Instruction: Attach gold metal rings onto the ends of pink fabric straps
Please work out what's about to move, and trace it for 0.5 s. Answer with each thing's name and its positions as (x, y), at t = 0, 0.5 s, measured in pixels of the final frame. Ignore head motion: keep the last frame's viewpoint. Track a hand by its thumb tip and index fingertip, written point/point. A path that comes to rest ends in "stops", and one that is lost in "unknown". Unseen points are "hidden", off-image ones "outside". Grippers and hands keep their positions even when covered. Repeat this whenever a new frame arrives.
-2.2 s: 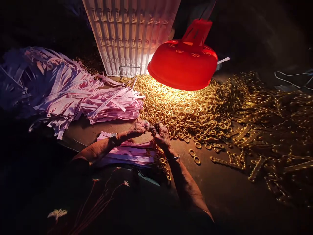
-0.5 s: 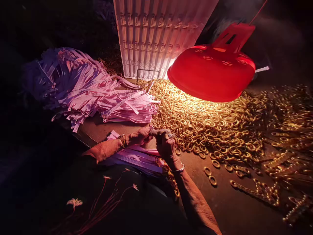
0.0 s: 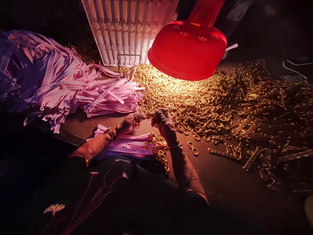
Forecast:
left hand: (145, 114)/(142, 118) (150, 122)/(146, 121)
right hand: (158, 111)/(156, 114) (152, 117)/(148, 122)

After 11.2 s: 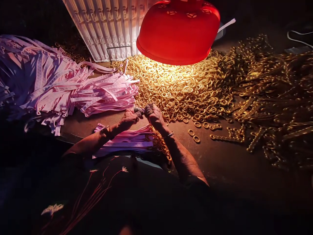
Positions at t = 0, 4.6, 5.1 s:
left hand: (146, 111)/(142, 114) (142, 122)/(143, 110) (145, 115)/(144, 111)

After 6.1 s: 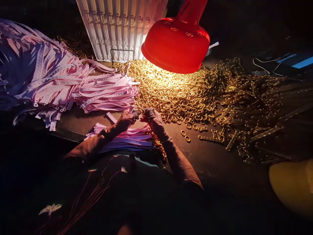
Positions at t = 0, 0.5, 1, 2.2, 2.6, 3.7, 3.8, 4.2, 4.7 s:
gold metal ring: hidden hidden hidden hidden hidden (154, 108) (146, 109) (146, 113) (147, 116)
left hand: (140, 116)/(138, 114) (137, 121)/(132, 123) (139, 119)/(137, 120) (143, 120)/(145, 119) (145, 119)/(138, 123) (143, 106)/(141, 111) (143, 107)/(141, 113) (148, 111)/(141, 115) (149, 117)/(144, 119)
right hand: (146, 109)/(144, 111) (139, 113)/(141, 116) (141, 113)/(142, 117) (146, 118)/(146, 120) (145, 117)/(145, 124) (159, 100)/(155, 105) (152, 105)/(150, 108) (149, 107)/(145, 110) (147, 110)/(149, 116)

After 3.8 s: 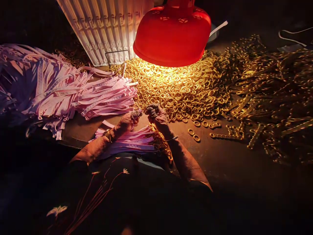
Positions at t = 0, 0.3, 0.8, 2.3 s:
gold metal ring: (144, 111) (145, 116) (147, 119) (144, 148)
left hand: (142, 109)/(140, 116) (146, 114)/(139, 118) (149, 119)/(144, 122) (149, 154)/(139, 153)
right hand: (150, 107)/(149, 109) (147, 109)/(144, 113) (146, 113)/(149, 118) (136, 157)/(141, 155)

